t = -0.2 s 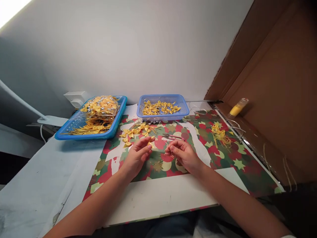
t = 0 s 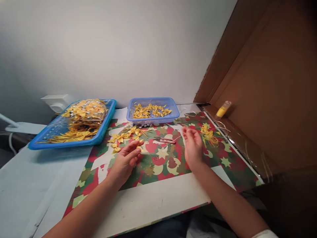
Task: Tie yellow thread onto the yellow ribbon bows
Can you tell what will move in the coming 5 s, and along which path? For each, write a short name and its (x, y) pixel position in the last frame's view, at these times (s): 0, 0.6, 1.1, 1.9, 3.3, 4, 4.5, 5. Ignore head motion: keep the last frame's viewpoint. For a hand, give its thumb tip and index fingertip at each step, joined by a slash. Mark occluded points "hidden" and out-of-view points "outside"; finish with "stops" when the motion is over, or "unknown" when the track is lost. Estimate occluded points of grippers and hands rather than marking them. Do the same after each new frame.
yellow ribbon bow: (140, 145) (149, 154) (150, 160) (150, 162) (150, 164) (153, 165) (152, 163) (150, 162)
needle with yellow thread: (180, 136) (154, 158) (154, 161) (155, 162) (155, 163) (155, 165) (155, 162) (154, 161)
left hand: (142, 148)/(139, 142) (149, 154)/(147, 149) (150, 163)/(151, 152) (149, 166)/(151, 154) (150, 166)/(152, 155) (153, 167)/(154, 157) (152, 166)/(153, 155) (150, 166)/(151, 155)
right hand: (188, 131)/(185, 133) (157, 157)/(156, 161) (157, 162)/(155, 166) (157, 163)/(154, 166) (158, 164)/(155, 168) (155, 166)/(154, 171) (157, 162)/(154, 165) (157, 162)/(153, 164)

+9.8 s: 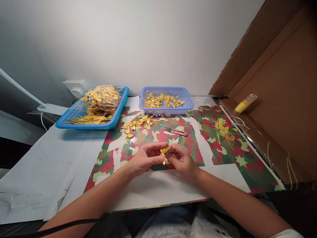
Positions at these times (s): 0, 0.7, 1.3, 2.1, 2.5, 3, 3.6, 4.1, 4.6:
yellow ribbon bow: (164, 154) (156, 145) (161, 152) (162, 153) (163, 152) (164, 154) (164, 153) (162, 149) (163, 148)
needle with yellow thread: (167, 153) (168, 146) (165, 152) (165, 152) (166, 152) (167, 154) (167, 153) (166, 149) (166, 147)
left hand: (164, 159)/(167, 146) (156, 146)/(157, 139) (161, 158)/(164, 143) (161, 159)/(164, 144) (163, 159)/(165, 145) (164, 159)/(166, 147) (167, 159)/(166, 146) (164, 156)/(166, 142) (165, 152)/(167, 140)
right hand: (165, 154)/(164, 157) (173, 147)/(172, 151) (169, 154)/(168, 158) (169, 154)/(168, 158) (169, 154)/(167, 157) (168, 155)/(163, 158) (166, 154)/(164, 157) (168, 149)/(167, 152) (171, 144)/(168, 140)

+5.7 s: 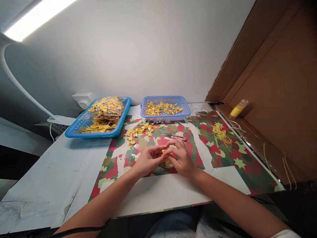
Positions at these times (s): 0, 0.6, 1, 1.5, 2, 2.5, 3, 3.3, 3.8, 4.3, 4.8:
needle with yellow thread: (165, 152) (165, 151) (181, 137) (179, 140) (175, 142) (172, 143) (172, 143) (170, 143) (170, 143) (168, 148) (166, 149)
small silver bell: hidden hidden hidden hidden hidden hidden (163, 129) (168, 137) (168, 139) (167, 145) (170, 160)
left hand: (170, 156)/(171, 147) (168, 154)/(163, 151) (163, 152)/(165, 150) (157, 150)/(163, 149) (139, 138)/(140, 136) (164, 126)/(165, 126) (162, 127)/(162, 126) (167, 138)/(164, 136) (168, 142)/(163, 138) (171, 144)/(166, 138) (166, 140)/(161, 137)
right hand: (168, 154)/(164, 157) (167, 152)/(166, 154) (192, 134)/(192, 135) (187, 140)/(187, 140) (180, 140)/(177, 143) (174, 144)/(172, 143) (172, 143)/(173, 145) (169, 144)/(170, 147) (170, 145)/(170, 148) (169, 147)/(167, 147) (167, 151)/(166, 151)

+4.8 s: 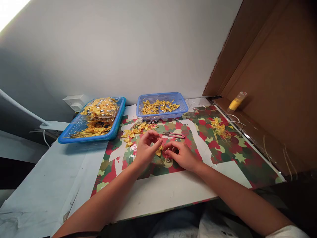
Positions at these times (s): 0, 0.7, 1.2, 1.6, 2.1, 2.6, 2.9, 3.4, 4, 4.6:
yellow ribbon bow: (159, 151) (162, 147) (163, 143) (165, 148) (167, 146) (160, 137) (165, 141) (168, 145) (166, 143) (166, 143)
needle with yellow thread: (164, 148) (172, 143) (180, 141) (169, 145) (171, 142) (169, 138) (173, 149) (168, 142) stops
small silver bell: (168, 159) (167, 155) (166, 152) (166, 152) (166, 152) (168, 152) (169, 153) (156, 156) (164, 152) (165, 151)
left hand: (163, 139)/(158, 137) (160, 150)/(157, 152) (163, 147)/(162, 149) (165, 148)/(167, 148) (165, 146)/(162, 150) (160, 139)/(157, 142) (164, 142)/(161, 146) (169, 146)/(166, 150) (167, 145)/(164, 147) (166, 145)/(163, 149)
right hand: (165, 151)/(164, 151) (180, 139)/(175, 144) (190, 136)/(185, 141) (169, 143)/(166, 147) (171, 140)/(168, 143) (180, 139)/(176, 143) (183, 144)/(179, 148) (175, 134)/(171, 138) (169, 143)/(176, 153) (169, 144)/(174, 154)

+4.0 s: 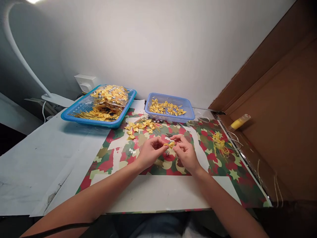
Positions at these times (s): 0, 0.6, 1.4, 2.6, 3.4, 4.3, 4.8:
yellow ribbon bow: (170, 145) (171, 145) (171, 145) (170, 146) (170, 147) (173, 154) (173, 152)
needle with yellow thread: (173, 146) (174, 146) (174, 146) (172, 148) (172, 150) (177, 143) (192, 144)
left hand: (171, 146)/(167, 148) (170, 147)/(166, 149) (170, 146)/(166, 149) (166, 148)/(166, 151) (166, 149)/(166, 150) (171, 156)/(168, 163) (170, 155)/(169, 159)
right hand: (173, 146)/(178, 157) (173, 147)/(176, 157) (173, 147)/(177, 158) (171, 149)/(171, 158) (171, 153)/(172, 158) (180, 138)/(177, 143) (210, 127)/(206, 132)

